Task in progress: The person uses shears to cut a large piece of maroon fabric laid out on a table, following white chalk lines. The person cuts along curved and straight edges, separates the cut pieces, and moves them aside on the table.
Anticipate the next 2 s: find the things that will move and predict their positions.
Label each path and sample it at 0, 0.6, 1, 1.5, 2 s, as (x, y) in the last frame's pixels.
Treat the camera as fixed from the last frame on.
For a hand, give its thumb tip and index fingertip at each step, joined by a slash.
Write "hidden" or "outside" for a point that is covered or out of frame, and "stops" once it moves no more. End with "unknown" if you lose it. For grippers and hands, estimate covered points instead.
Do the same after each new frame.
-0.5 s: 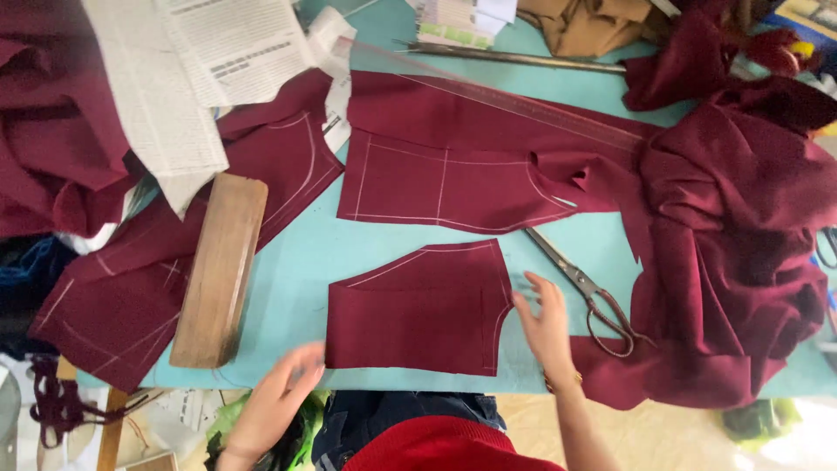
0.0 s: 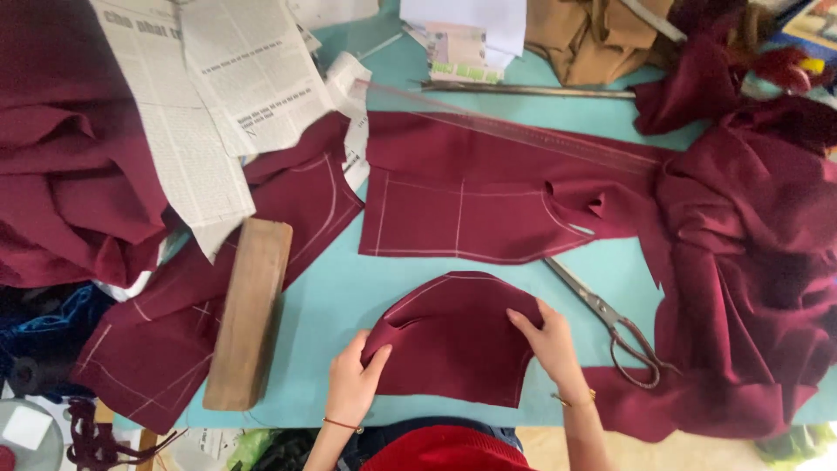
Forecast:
small maroon sleeve piece with chalk lines: (451, 340) (465, 213) (469, 212) (398, 138) (267, 42)
long maroon bodice piece with chalk lines: (464, 220) (464, 220) (480, 207) (377, 131) (238, 53)
left hand: (388, 343)/(381, 339) (399, 213)/(365, 190) (403, 201)/(392, 195) (374, 77)/(376, 67) outside
right hand: (512, 310)/(511, 306) (534, 213)/(550, 196) (541, 249)/(553, 234) (528, 267)/(540, 255) (522, 265)/(533, 255)

